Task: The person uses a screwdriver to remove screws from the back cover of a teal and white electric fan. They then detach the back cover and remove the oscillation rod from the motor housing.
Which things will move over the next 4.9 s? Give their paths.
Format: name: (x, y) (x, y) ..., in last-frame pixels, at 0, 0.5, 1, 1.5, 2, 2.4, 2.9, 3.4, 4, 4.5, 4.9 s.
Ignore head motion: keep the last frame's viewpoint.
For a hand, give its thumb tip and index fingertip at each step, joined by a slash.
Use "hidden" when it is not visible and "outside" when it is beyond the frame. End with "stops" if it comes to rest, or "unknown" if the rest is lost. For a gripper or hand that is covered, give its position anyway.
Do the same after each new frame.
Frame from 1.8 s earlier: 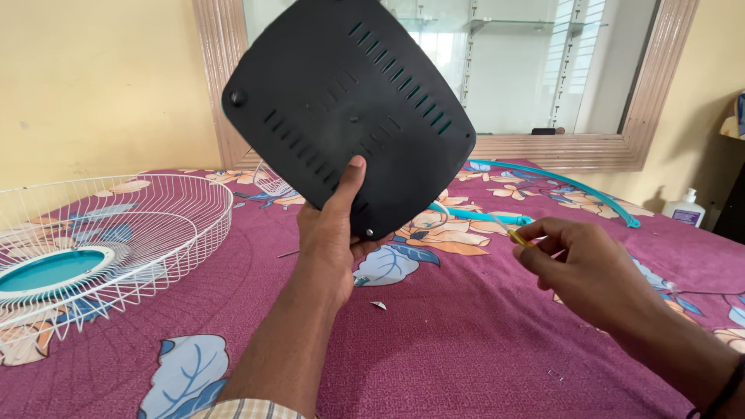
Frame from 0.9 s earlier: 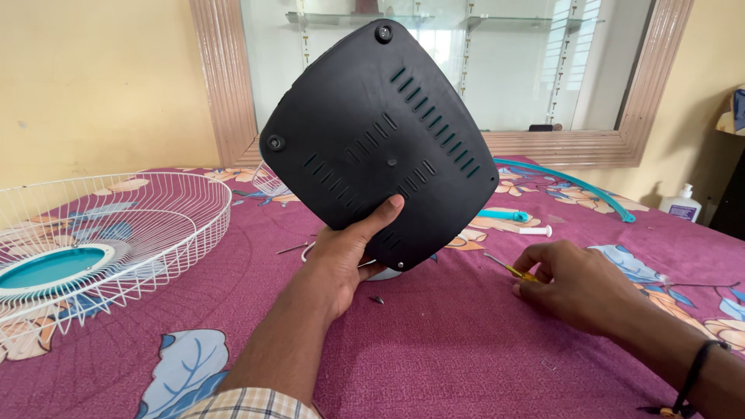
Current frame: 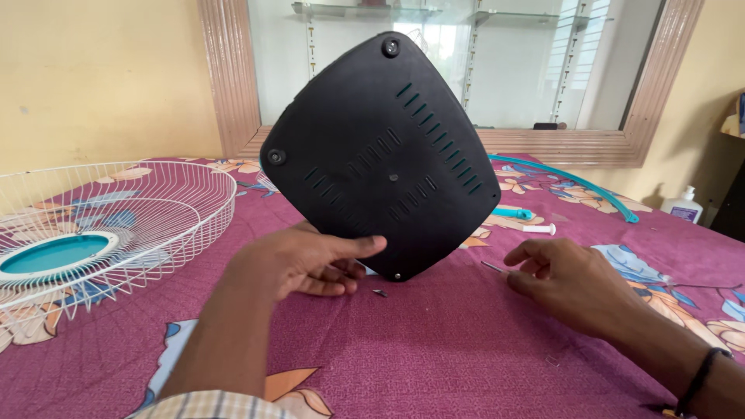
teal and white table fan: (380, 159) (377, 160) (387, 158) (373, 165) (359, 170) (344, 166) (348, 167) (374, 171) (367, 168) (356, 168) (361, 170)
yellow-handled screwdriver: (508, 274) (522, 291) stops
left hand: (382, 244)/(364, 261) (326, 186)/(326, 213) (350, 173)/(348, 188) (269, 155)/(313, 190) (244, 147)/(298, 174) (221, 131)/(268, 154) (239, 146)/(273, 181) (284, 147)/(319, 197) (269, 156)/(278, 177) (256, 150)/(270, 173) (325, 168)/(245, 123)
right hand: (508, 277)/(514, 264) (496, 193)/(525, 167) (471, 187)/(455, 177) (464, 199)/(455, 190) (444, 220)/(440, 192) (427, 247)/(421, 207) (474, 225)/(455, 238) (502, 212)/(480, 230) (491, 212)/(471, 222) (475, 217)/(457, 229) (475, 214)/(452, 227)

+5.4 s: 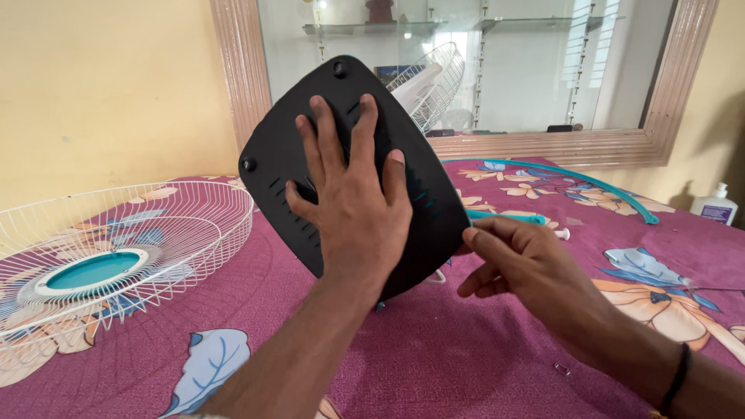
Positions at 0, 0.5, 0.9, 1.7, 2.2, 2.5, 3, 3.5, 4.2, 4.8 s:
teal and white table fan: (361, 177) (337, 175) (334, 170) (335, 175) (343, 173) (352, 169) (361, 176) (371, 181) stops
yellow-handled screwdriver: (529, 298) (529, 298) (529, 298) (529, 298) (529, 298) (529, 298) (529, 298) (529, 298) (522, 280) (520, 276)
left hand: (395, 156)/(368, 102) (389, 186)/(323, 130) (421, 258)/(319, 162) (399, 263)/(326, 173) (408, 259)/(332, 171) (412, 262)/(335, 168) (411, 266)/(325, 167) (424, 263)/(328, 161) (515, 293)/(553, 213) (460, 217)/(430, 182)
right hand: (468, 227)/(454, 242) (439, 227)/(433, 243) (443, 200)/(439, 215) (370, 181)/(344, 190) (382, 184)/(361, 187) (388, 188)/(368, 191) (431, 203)/(423, 212) (533, 220)/(531, 228) (512, 289)/(517, 282) (523, 287)/(523, 277)

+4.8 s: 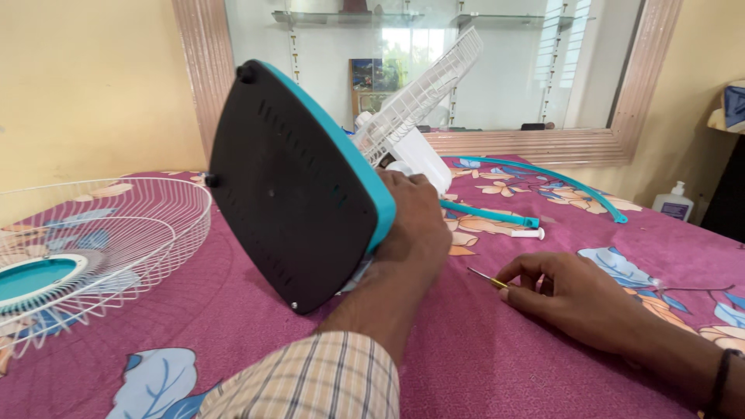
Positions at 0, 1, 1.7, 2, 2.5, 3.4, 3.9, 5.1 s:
teal and white table fan: (343, 180) (338, 175) (338, 185) (338, 185) (336, 188) (375, 191) stops
yellow-handled screwdriver: (498, 284) (513, 271) (584, 289) (584, 289) (584, 289) (584, 289) (584, 289) hidden
left hand: (436, 220)/(406, 184) (384, 211)/(378, 190) (385, 216)/(373, 187) (379, 213)/(368, 187) (371, 235)/(369, 198) (399, 249)/(400, 221) (404, 252)/(392, 202) (394, 237)/(394, 201)
right hand: (500, 293)/(499, 282) (513, 279)/(519, 268) (532, 240)/(542, 230) (520, 250)/(519, 234) (510, 235)/(515, 211) (448, 213)/(449, 214) (438, 200)/(436, 195) (444, 215)/(447, 208)

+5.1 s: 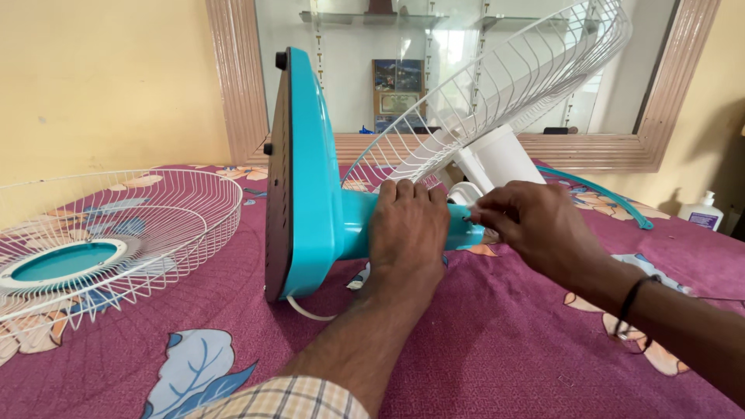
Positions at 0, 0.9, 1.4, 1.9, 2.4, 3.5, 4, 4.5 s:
left hand: (425, 236)/(426, 200) (426, 238)/(424, 200) (425, 243)/(426, 203) (426, 241)/(425, 202) (426, 251)/(422, 208) (429, 260)/(417, 207) (427, 263)/(418, 212) (429, 263)/(414, 204)
right hand: (478, 216)/(481, 210) (469, 227)/(466, 216) (488, 206)/(484, 215) (503, 222)/(452, 201) (487, 221)/(462, 207) (469, 234)/(459, 208) (460, 209)/(470, 211) (489, 223)/(461, 193)

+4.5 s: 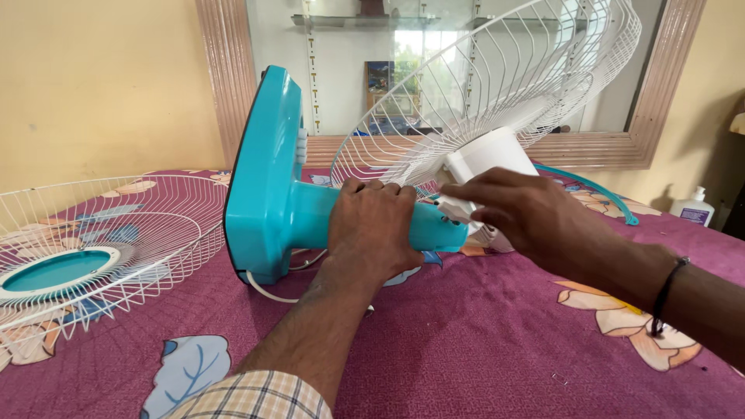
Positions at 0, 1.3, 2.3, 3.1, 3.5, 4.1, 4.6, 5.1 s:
right hand: (474, 222)/(447, 193) (484, 215)/(478, 201) (447, 210)/(441, 190) (445, 205)/(453, 204) (494, 217)/(421, 195) (445, 207)/(448, 208) (450, 192)/(460, 200) (512, 214)/(518, 212)

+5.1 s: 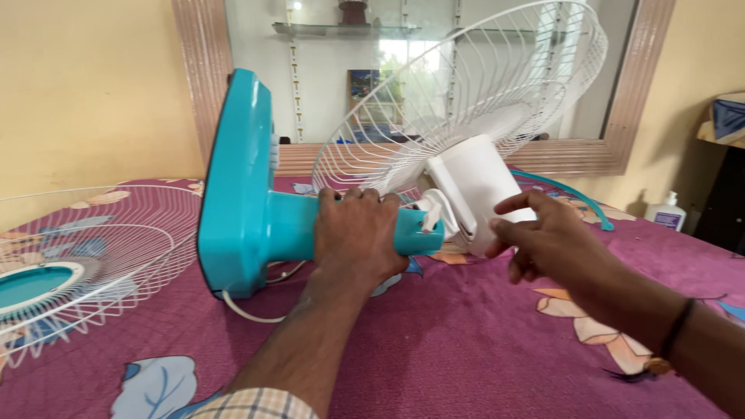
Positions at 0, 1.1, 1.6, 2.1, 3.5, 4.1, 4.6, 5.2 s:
left hand: (402, 264)/(388, 211) (397, 270)/(387, 206) (400, 263)/(390, 221) (403, 268)/(387, 207) (402, 267)/(386, 212) (408, 263)/(389, 211) (414, 269)/(390, 211) (416, 274)/(389, 211)
right hand: (493, 220)/(499, 217) (549, 256)/(549, 263) (499, 241)/(524, 224) (498, 255)/(518, 221) (435, 212)/(447, 231) (458, 222)/(467, 216) (439, 245)/(439, 215) (471, 230)/(462, 196)

